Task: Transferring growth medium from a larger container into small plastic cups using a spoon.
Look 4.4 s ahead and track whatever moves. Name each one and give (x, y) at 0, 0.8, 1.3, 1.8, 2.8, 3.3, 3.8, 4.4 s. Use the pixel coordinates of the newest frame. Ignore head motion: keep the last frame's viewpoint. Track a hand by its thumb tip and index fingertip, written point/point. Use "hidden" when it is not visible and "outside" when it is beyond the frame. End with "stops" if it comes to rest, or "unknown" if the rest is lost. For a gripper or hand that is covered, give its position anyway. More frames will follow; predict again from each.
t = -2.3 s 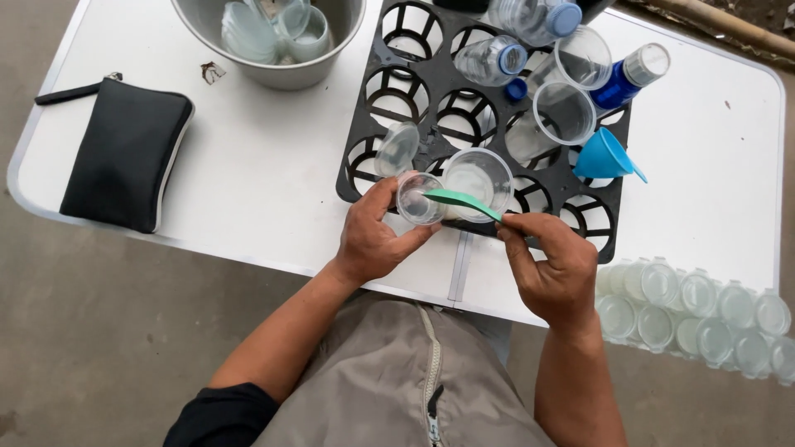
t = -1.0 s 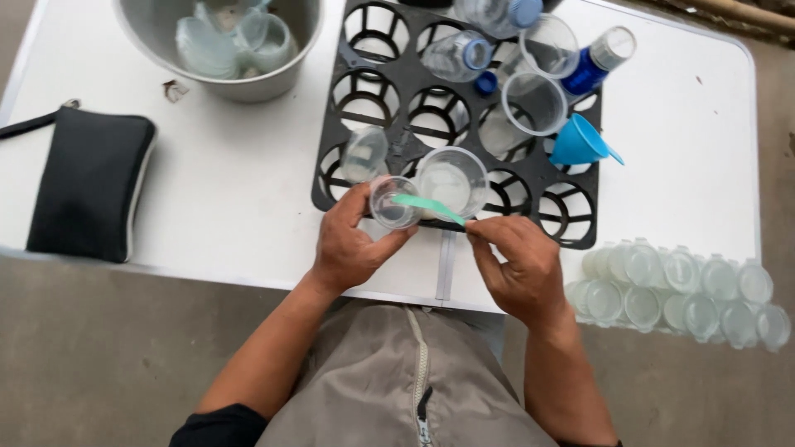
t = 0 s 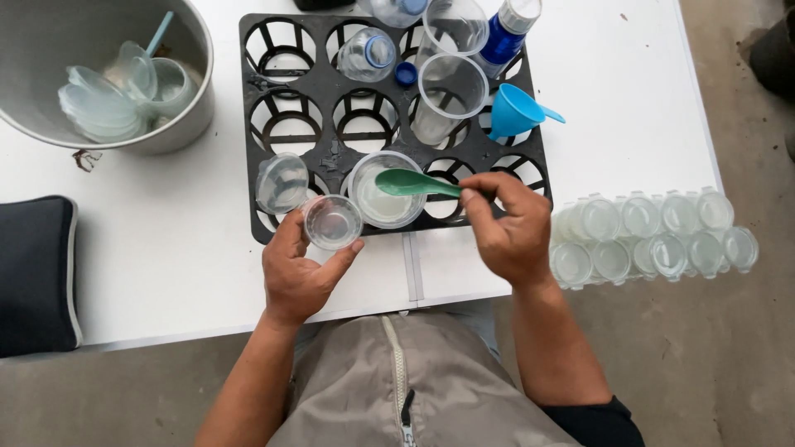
green plastic spoon: (417, 185) (403, 190) (399, 192) (399, 193) (357, 215) stops
right hand: (469, 190)/(461, 187) (438, 181)/(430, 184) (444, 181)/(435, 182) (450, 180)/(440, 179) (406, 212)/(396, 211) (415, 222)/(406, 222) (411, 227)/(405, 227) (408, 227)/(405, 224)

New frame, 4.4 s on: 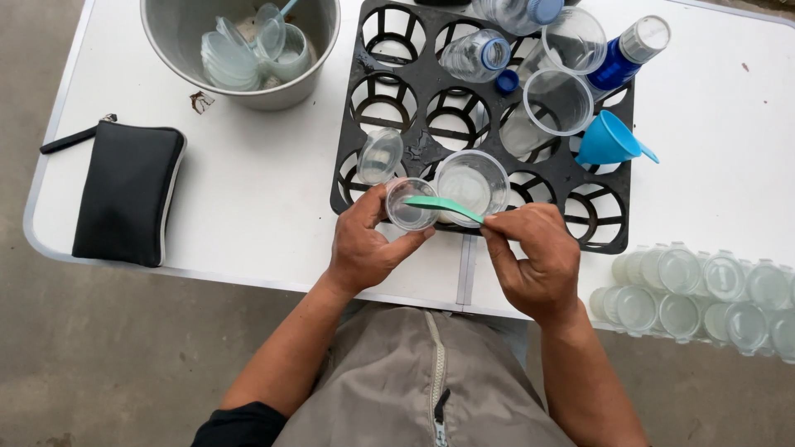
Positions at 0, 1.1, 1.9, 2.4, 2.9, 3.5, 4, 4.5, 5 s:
green plastic spoon: (443, 205) (483, 193) (482, 193) (475, 199) (460, 199) (449, 201) (452, 202) (487, 191) (480, 193)
left hand: (430, 228)/(407, 192) (429, 230)/(404, 190) (427, 230)/(405, 192) (421, 229)/(394, 193) (420, 236)/(393, 186) (418, 236)/(389, 188) (417, 236)/(390, 187) (420, 231)/(394, 189) (422, 230)/(396, 184)
right hand: (487, 227)/(486, 223) (530, 196)/(522, 196) (531, 193)/(523, 191) (525, 198)/(521, 194) (509, 198)/(506, 195) (499, 204)/(499, 203) (500, 207)/(502, 205) (537, 195)/(534, 197) (530, 196)/(525, 196)

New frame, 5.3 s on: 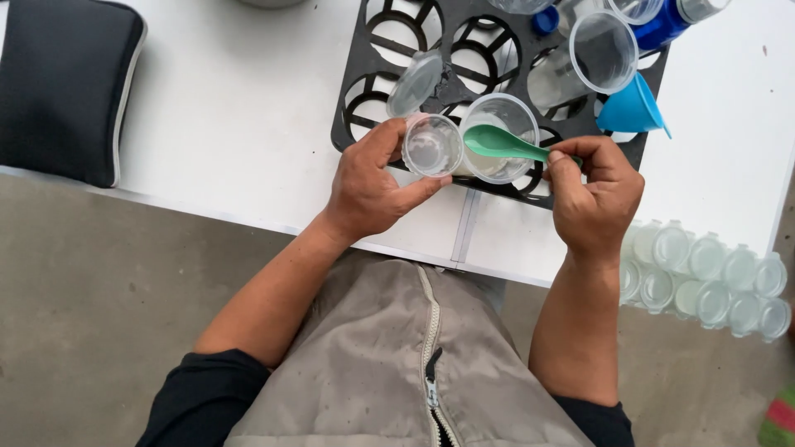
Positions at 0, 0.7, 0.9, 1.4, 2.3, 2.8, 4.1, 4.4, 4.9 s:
green plastic spoon: (504, 145) (502, 146) (511, 144) (488, 147) (469, 153) (511, 146) (512, 144) (495, 144) (476, 148)
right hand: (559, 151)/(554, 148) (555, 149)/(548, 145) (567, 151)/(563, 145) (551, 153)/(549, 152) (525, 171)/(528, 167) (567, 156)/(564, 156) (570, 155)/(565, 154) (555, 151)/(553, 150) (526, 163)/(526, 169)

